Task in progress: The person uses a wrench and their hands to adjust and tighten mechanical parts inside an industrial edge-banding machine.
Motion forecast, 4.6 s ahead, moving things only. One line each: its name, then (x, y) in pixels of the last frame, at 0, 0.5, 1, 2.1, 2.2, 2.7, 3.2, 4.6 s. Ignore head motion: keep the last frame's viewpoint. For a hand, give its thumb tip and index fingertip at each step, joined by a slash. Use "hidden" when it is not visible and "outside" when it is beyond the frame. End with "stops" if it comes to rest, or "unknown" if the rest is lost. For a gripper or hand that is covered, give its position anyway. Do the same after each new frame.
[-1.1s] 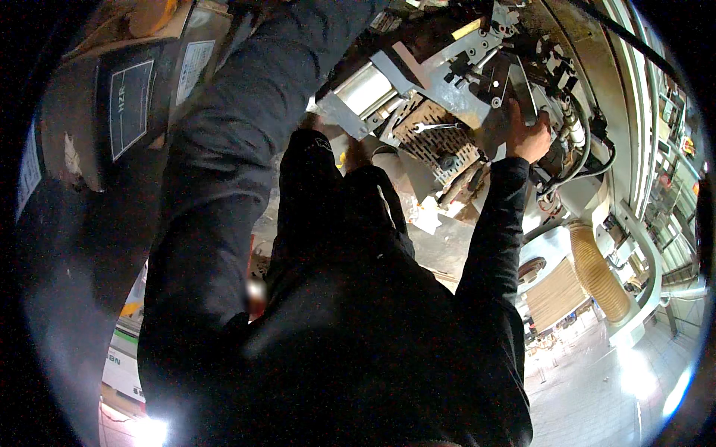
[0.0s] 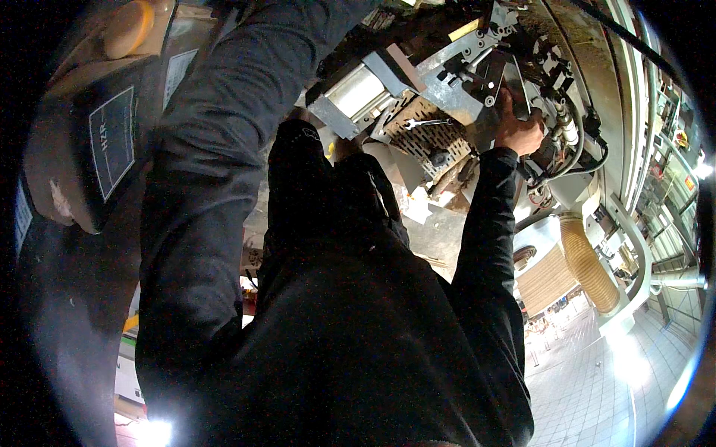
left hand: outside outside outside (362, 165)/(361, 162) (371, 165)/(370, 162) (361, 164)/(360, 162) (371, 168)/(368, 166) (380, 180)/(377, 177)
right hand: (503, 91)/(527, 113) (502, 91)/(526, 116) (503, 91)/(526, 116) (508, 109)/(534, 110) (504, 92)/(530, 99) (507, 99)/(532, 107) (506, 98)/(531, 108) (511, 110)/(535, 121)

